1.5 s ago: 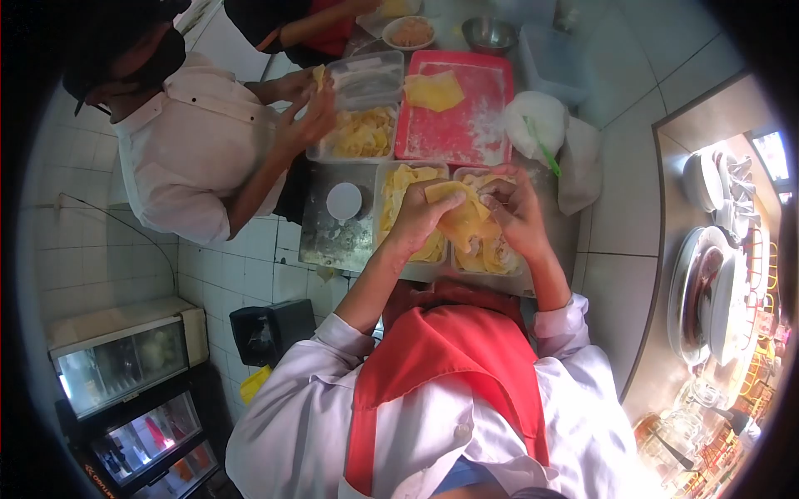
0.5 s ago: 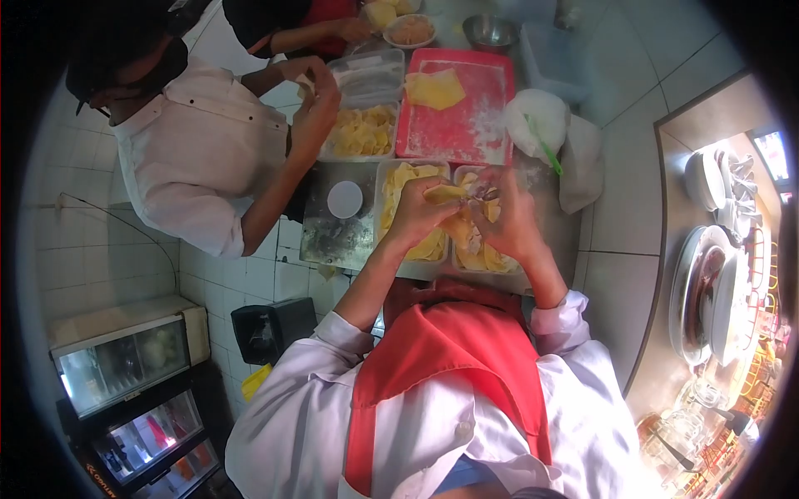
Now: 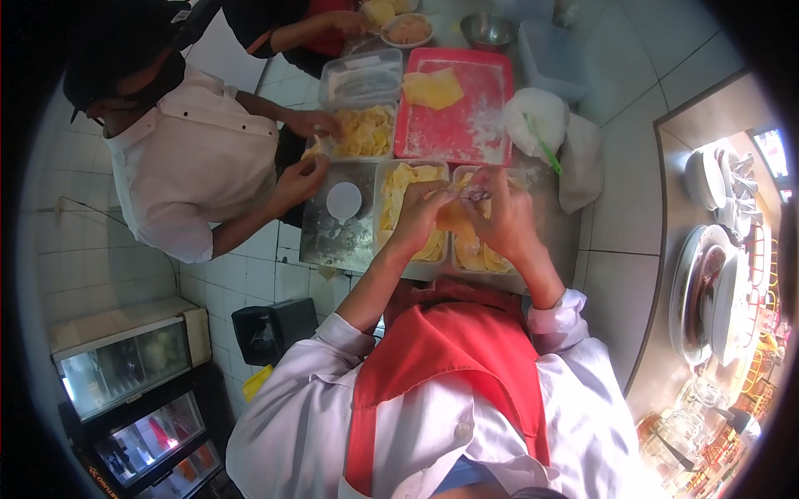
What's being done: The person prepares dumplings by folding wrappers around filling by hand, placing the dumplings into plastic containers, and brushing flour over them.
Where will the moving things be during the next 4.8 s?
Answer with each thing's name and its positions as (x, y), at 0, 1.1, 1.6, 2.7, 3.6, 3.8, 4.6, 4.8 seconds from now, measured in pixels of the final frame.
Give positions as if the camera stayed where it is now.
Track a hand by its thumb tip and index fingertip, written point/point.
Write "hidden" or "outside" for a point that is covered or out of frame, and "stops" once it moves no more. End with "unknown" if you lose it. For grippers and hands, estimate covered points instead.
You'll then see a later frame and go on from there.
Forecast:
yellow dumpling wrapper with filling: (454, 212) (460, 203) (457, 201) (462, 208) (477, 188) (472, 176) stops
left hand: (458, 190)/(462, 193) (461, 189)/(464, 180) (468, 200)/(470, 193) (462, 205)/(460, 205) (487, 213)/(468, 190) (457, 221)/(438, 199) (410, 138)/(405, 134) (432, 100)/(431, 102)
right hand: (469, 199)/(480, 174) (480, 201)/(492, 173) (475, 212)/(472, 167) (481, 202)/(491, 160) (497, 175)/(495, 159) (492, 175)/(488, 160) (360, 211)/(355, 191) (407, 199)/(407, 174)

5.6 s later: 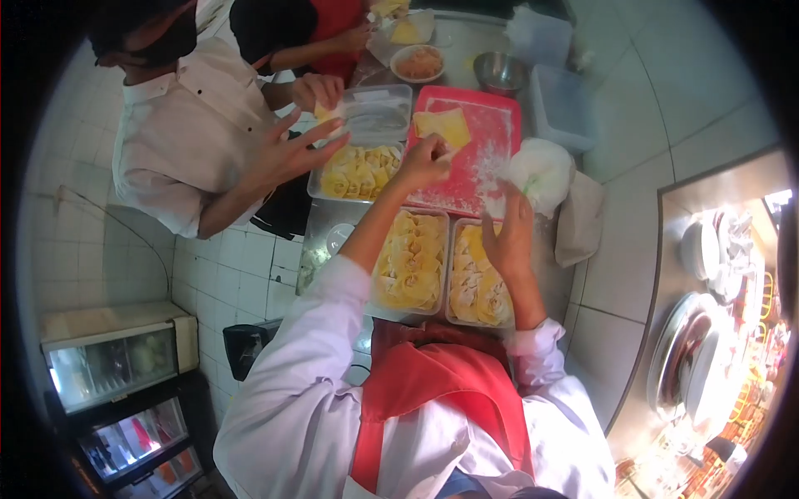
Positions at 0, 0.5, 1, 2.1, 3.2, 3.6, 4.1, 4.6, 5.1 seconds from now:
yellow dumpling wrapper with filling: (442, 131) (450, 261) (442, 257) (440, 249) (478, 271) (480, 253) (480, 253) (480, 253) hidden
left hand: (449, 159)/(443, 144) (438, 240)/(457, 234) (461, 253)/(462, 243) (460, 252)/(461, 245) (481, 287)/(467, 257) (434, 288)/(418, 260) (383, 211)/(375, 200) (445, 122)/(451, 116) (455, 114)/(451, 112)
right hand: (484, 211)/(501, 177) (471, 248)/(486, 202) (476, 274)/(474, 244) (490, 261)/(490, 243) (495, 259)/(496, 246) (497, 244)/(493, 231) (348, 262)/(349, 240) (401, 257)/(407, 236) (471, 205)/(490, 176)

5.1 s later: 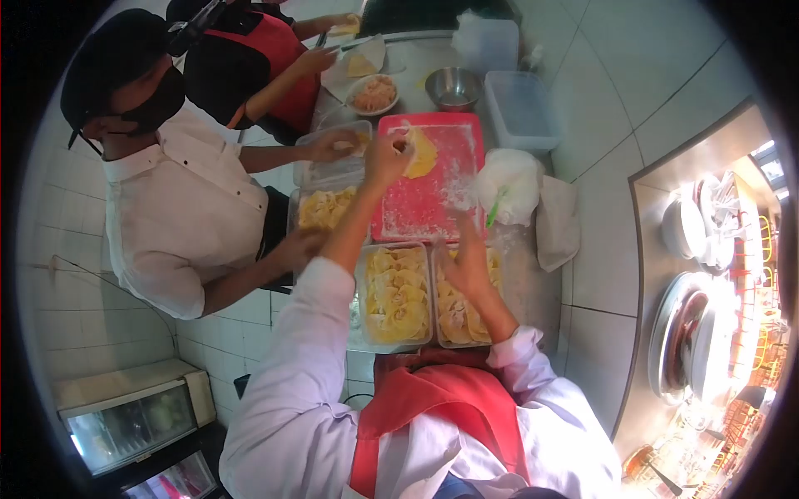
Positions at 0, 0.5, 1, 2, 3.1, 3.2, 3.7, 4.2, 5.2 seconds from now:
yellow dumpling wrapper with filling: (411, 150) (440, 278) (435, 289) (421, 281) (466, 302) (462, 298) (465, 285) (465, 285) hidden
yellow dumpling wrapper with filling: hidden hidden hidden hidden hidden hidden (402, 160) (402, 160) (439, 223)
left hand: (411, 145)/(407, 143) (422, 259)/(429, 253) (437, 280)/(441, 278) (435, 280)/(437, 269) (470, 305)/(458, 285) (464, 309)/(452, 286) (373, 305)/(366, 295) (380, 207)/(376, 198) (428, 211)/(430, 205)
right hand: (439, 236)/(453, 203) (445, 269)/(448, 227) (458, 290)/(456, 257) (467, 284)/(461, 267) (482, 290)/(484, 273) (479, 283)/(479, 266) (405, 302)/(397, 285) (347, 296)/(342, 274) (452, 212)/(465, 180)

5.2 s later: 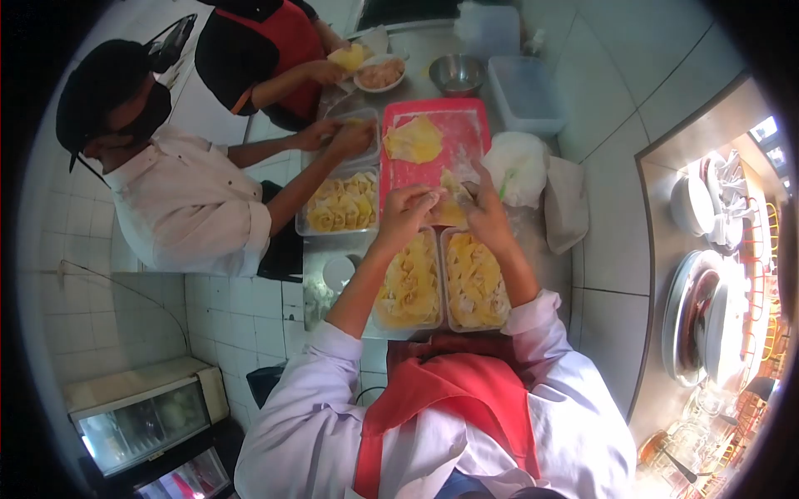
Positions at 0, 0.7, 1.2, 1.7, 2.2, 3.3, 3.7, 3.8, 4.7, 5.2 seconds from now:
yellow dumpling wrapper with filling: (447, 203) (447, 273) (445, 271) (443, 273) (444, 272) (478, 313) (475, 303) (477, 296) stops
left hand: (435, 191)/(437, 186) (445, 255)/(453, 247) (455, 265)/(457, 259) (454, 265)/(458, 255) (450, 263)/(449, 261) (475, 310)/(467, 289) (463, 314)/(452, 295) (454, 310)/(443, 294) (412, 143)/(410, 136) (423, 130)/(420, 131)
right hand: (460, 192)/(471, 160) (464, 261)/(471, 223) (463, 280)/(457, 245) (466, 274)/(466, 241) (482, 267)/(464, 256) (493, 294)/(488, 273) (487, 279)/(478, 262) (482, 280)/(474, 262) (385, 273)/(385, 249) (460, 217)/(473, 190)

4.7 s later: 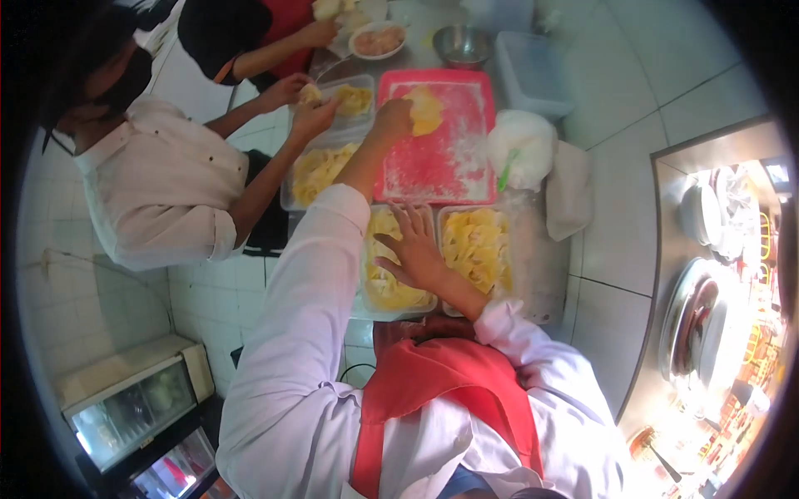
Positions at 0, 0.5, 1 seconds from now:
yellow dumpling wrapper with filling: (422, 111) (424, 107) (451, 238)
left hand: (409, 114)/(408, 107) (426, 101)/(421, 102) (452, 213)/(453, 203)
right hand: (380, 256)/(380, 229) (464, 199)/(479, 171) (472, 226)/(474, 179)

